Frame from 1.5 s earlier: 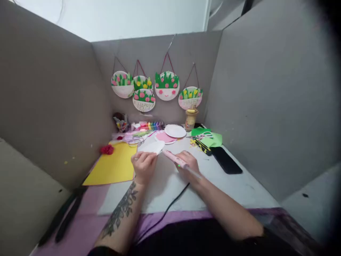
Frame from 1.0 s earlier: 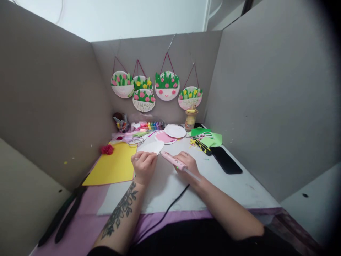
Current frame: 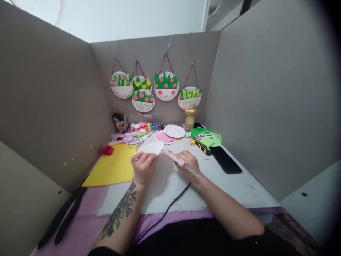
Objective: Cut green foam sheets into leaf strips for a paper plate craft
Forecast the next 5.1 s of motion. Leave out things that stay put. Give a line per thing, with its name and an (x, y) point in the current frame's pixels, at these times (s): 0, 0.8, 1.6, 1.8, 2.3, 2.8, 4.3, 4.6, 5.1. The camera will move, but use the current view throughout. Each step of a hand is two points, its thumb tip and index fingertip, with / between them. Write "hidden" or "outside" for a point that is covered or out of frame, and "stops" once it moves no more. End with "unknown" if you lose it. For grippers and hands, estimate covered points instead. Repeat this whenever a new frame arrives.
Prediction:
white paper plate: (151, 149) (152, 148) (157, 153) (157, 154) (157, 154) (158, 153) (161, 152) stops
pink hot glue gun: (175, 159) (180, 156) (179, 156) (178, 156) (178, 156) (178, 154) stops
left hand: (156, 155)/(157, 157) (156, 156)/(157, 157) (163, 158)/(162, 159) (163, 159)/(163, 160) (164, 159)/(161, 156) (162, 158)/(161, 160) (148, 151)/(150, 149) (149, 152)/(147, 158) (150, 152)/(148, 153)
right hand: (175, 158)/(173, 162) (177, 155)/(176, 159) (176, 156)/(174, 156) (176, 157)/(173, 156) (176, 158)/(173, 157) (176, 156)/(174, 155) (179, 153)/(178, 154) stops

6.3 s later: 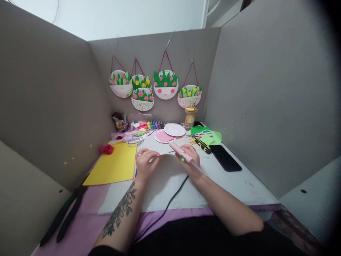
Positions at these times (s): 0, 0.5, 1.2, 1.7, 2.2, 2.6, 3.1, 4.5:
white paper plate: (160, 151) (155, 149) (154, 148) stops
pink hot glue gun: (181, 152) (177, 157) stops
right hand: (178, 153)/(177, 151) (175, 156)/(173, 156) (173, 158)/(171, 160) (175, 156)/(172, 157) stops

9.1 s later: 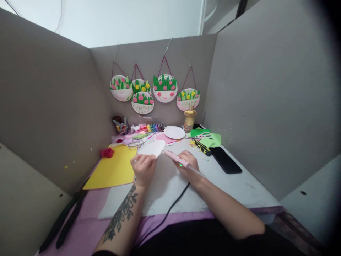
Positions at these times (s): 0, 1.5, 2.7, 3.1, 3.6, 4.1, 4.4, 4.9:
right hand: (174, 159)/(176, 164) (173, 160)/(174, 163) (173, 158)/(174, 162) (173, 159)/(172, 160) (174, 158)/(174, 161) (173, 160)/(172, 162) (173, 160)/(168, 157) (174, 159)/(173, 162)

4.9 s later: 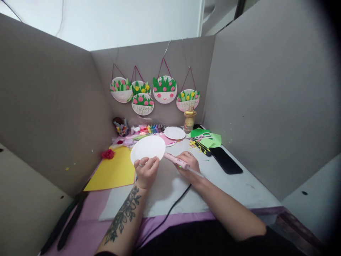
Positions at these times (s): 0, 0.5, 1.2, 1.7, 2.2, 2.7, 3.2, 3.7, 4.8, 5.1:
white paper plate: (148, 151) (148, 151) (161, 155) (164, 158) (163, 159) stops
pink hot glue gun: (176, 161) (178, 159) (185, 155) (184, 153) (183, 156) (183, 156) (182, 157) (181, 157) stops
left hand: (155, 161)/(160, 161) (156, 161)/(161, 162) (155, 157)/(154, 160) (159, 159)/(158, 160) (158, 160)/(150, 155) (158, 160)/(149, 157) (158, 161)/(150, 158) (158, 160)/(149, 156) stops
right hand: (174, 160)/(173, 163) (175, 159)/(176, 164) (179, 154)/(178, 150) (179, 153)/(177, 153) (178, 156)/(176, 154) (178, 156)/(176, 155) (177, 157)/(175, 156) stops

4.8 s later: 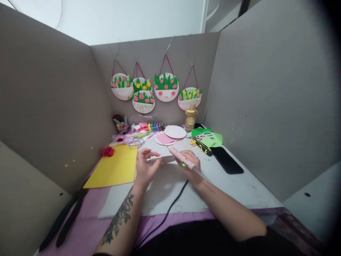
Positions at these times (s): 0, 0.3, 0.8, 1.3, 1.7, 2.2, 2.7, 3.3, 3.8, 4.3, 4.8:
white paper plate: (163, 159) (163, 159) (162, 160) (175, 150) (178, 148) (181, 146) (182, 146) (181, 146) (176, 150) (174, 150) (174, 153)
pink hot glue gun: (182, 157) (181, 158) (182, 157) (200, 147) (204, 145) (208, 144) (210, 144) (209, 146) (204, 150) (201, 150) (201, 150)
left hand: (159, 159)/(150, 152) (159, 158)/(151, 152) (160, 160)/(149, 150) (146, 156)/(145, 148) (164, 165)/(165, 163) (161, 169)/(161, 170) (168, 185)/(172, 176) (157, 143)/(153, 149) (156, 149)/(156, 149) (164, 154)/(167, 152) (158, 150)/(156, 142)
right hand: (178, 158)/(175, 157) (178, 157)/(175, 157) (178, 157)/(175, 156) (192, 146)/(192, 146) (195, 144)/(197, 143) (199, 142)/(200, 143) (200, 142)/(202, 145) (201, 143)/(200, 142) (196, 147)/(195, 144) (193, 147)/(192, 144) (192, 148)/(191, 143)

